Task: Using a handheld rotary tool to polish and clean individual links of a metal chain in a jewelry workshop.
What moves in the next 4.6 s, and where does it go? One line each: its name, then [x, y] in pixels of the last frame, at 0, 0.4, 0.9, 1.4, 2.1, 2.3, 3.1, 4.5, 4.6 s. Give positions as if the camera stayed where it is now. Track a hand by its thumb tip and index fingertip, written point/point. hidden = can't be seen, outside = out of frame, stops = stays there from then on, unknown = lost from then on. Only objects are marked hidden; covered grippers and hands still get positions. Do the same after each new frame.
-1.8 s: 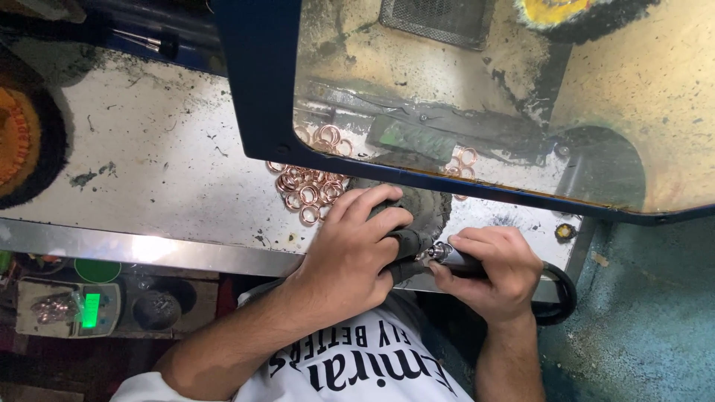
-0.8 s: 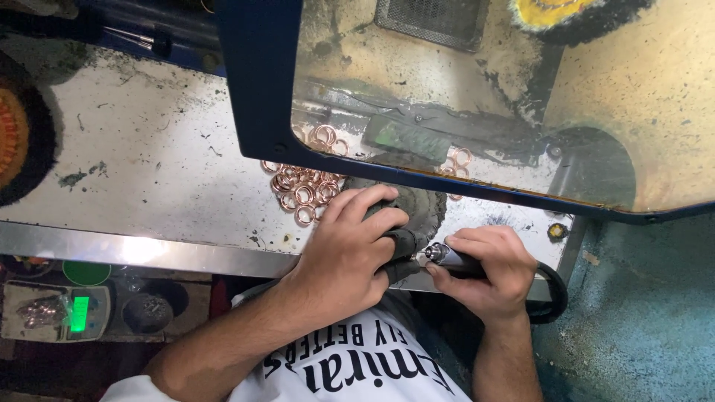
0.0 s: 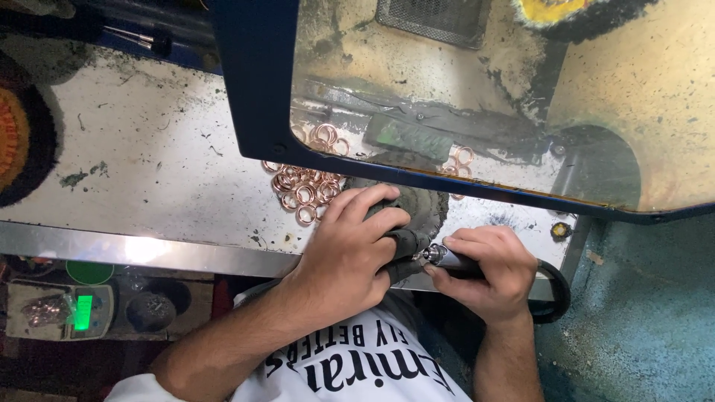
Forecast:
handheld rotary tool: [455, 260] [456, 257] [457, 258] [458, 261] [458, 260] [458, 260] [455, 260] [497, 245] [497, 246]
left hand: [383, 262]/[386, 258] [382, 260]/[386, 258] [381, 263]/[381, 262] [379, 264]/[382, 260] [378, 262]/[380, 261] [379, 263]/[381, 262] [377, 264]/[381, 261] [410, 264]/[382, 257] [397, 265]/[381, 256]
right hand: [427, 263]/[450, 241] [428, 261]/[451, 239] [428, 261]/[452, 239] [428, 260]/[455, 241] [427, 262]/[454, 241] [430, 263]/[455, 240] [427, 263]/[451, 242] [473, 238]/[506, 228] [473, 238]/[507, 229]

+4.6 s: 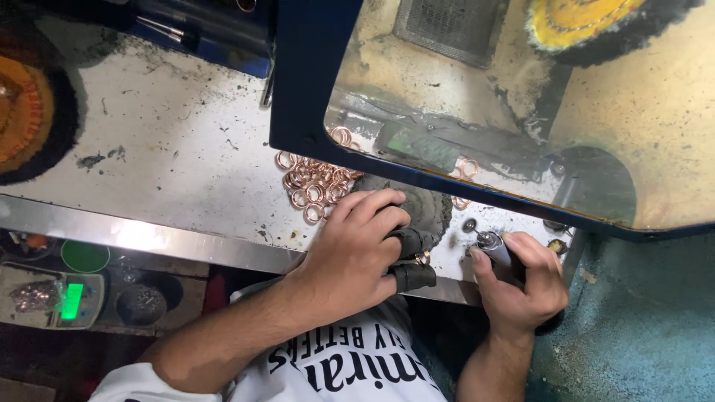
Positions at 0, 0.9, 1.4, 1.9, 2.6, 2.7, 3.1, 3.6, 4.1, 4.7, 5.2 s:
handheld rotary tool: [498, 256] [501, 253] [532, 221] [531, 216] [528, 200] [532, 202] [472, 237] [470, 245] [465, 243] [477, 244] [469, 242]
left hand: [402, 267]/[387, 258] [373, 294]/[361, 253] [387, 291]/[360, 285] [394, 293]/[356, 284] [390, 291]/[363, 275] [389, 290]/[364, 275] [400, 293]/[391, 245] [392, 266]/[396, 241] [402, 265]/[387, 244] [395, 271]/[383, 259] [381, 271]/[379, 257]
right hand: [476, 247]/[509, 240] [476, 243]/[510, 239] [495, 209]/[535, 195] [486, 198]/[537, 179] [491, 189]/[532, 167] [485, 193]/[534, 170] [417, 248]/[466, 203] [423, 254]/[469, 213] [417, 254]/[459, 212] [434, 249]/[473, 210] [417, 260]/[470, 209]

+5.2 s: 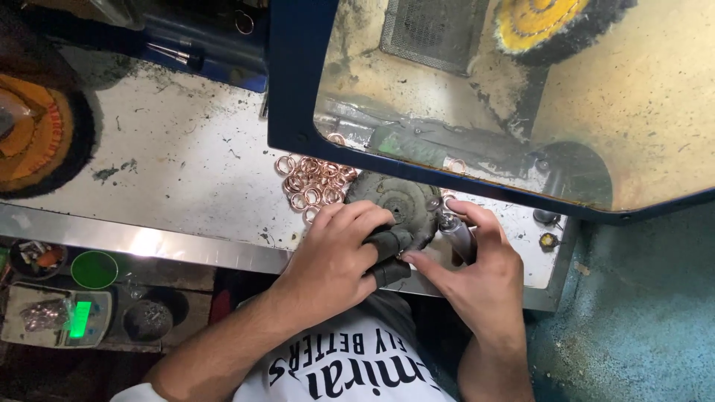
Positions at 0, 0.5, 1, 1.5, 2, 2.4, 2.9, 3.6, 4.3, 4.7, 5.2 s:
handheld rotary tool: [458, 236] [480, 216] [470, 208] [475, 252] [445, 262] stops
right hand: [410, 256]/[457, 204] [461, 210]/[491, 200] [452, 201]/[480, 204] [458, 250]/[481, 236] [421, 261]/[443, 244] [419, 264]/[440, 244] [421, 262]/[441, 242] [418, 264]/[438, 244] [421, 261]/[440, 243] [420, 261]/[439, 242] [420, 267]/[441, 246]

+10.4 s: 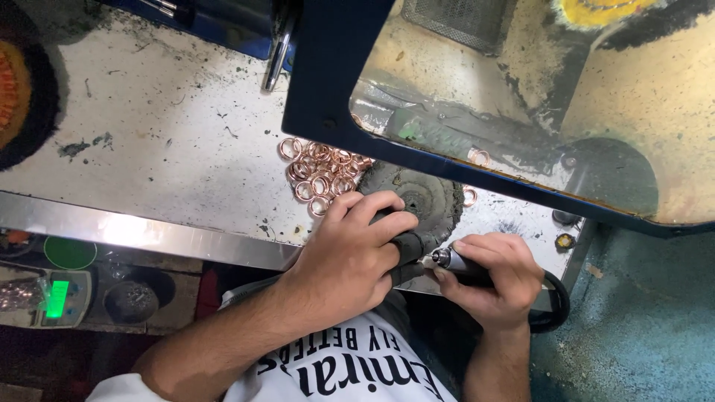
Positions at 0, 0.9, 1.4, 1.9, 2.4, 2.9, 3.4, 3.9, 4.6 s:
handheld rotary tool: [461, 265] [459, 264] [470, 266] [502, 256] [501, 254] [504, 256] [503, 254] [508, 253] [523, 249]
left hand: [382, 265]/[385, 266] [382, 266]/[387, 264] [385, 268]/[384, 264] [387, 268]/[381, 262] [388, 268]/[381, 263] [425, 285]/[399, 242] [340, 184]/[298, 172] [325, 250]/[342, 219] [316, 249]/[338, 218]
right hand: [437, 264]/[460, 246] [434, 269]/[456, 247] [445, 266]/[471, 250] [477, 255]/[509, 243] [477, 253]/[509, 241] [486, 254]/[512, 241] [481, 249]/[512, 240] [486, 248]/[516, 237] [500, 246]/[530, 233]

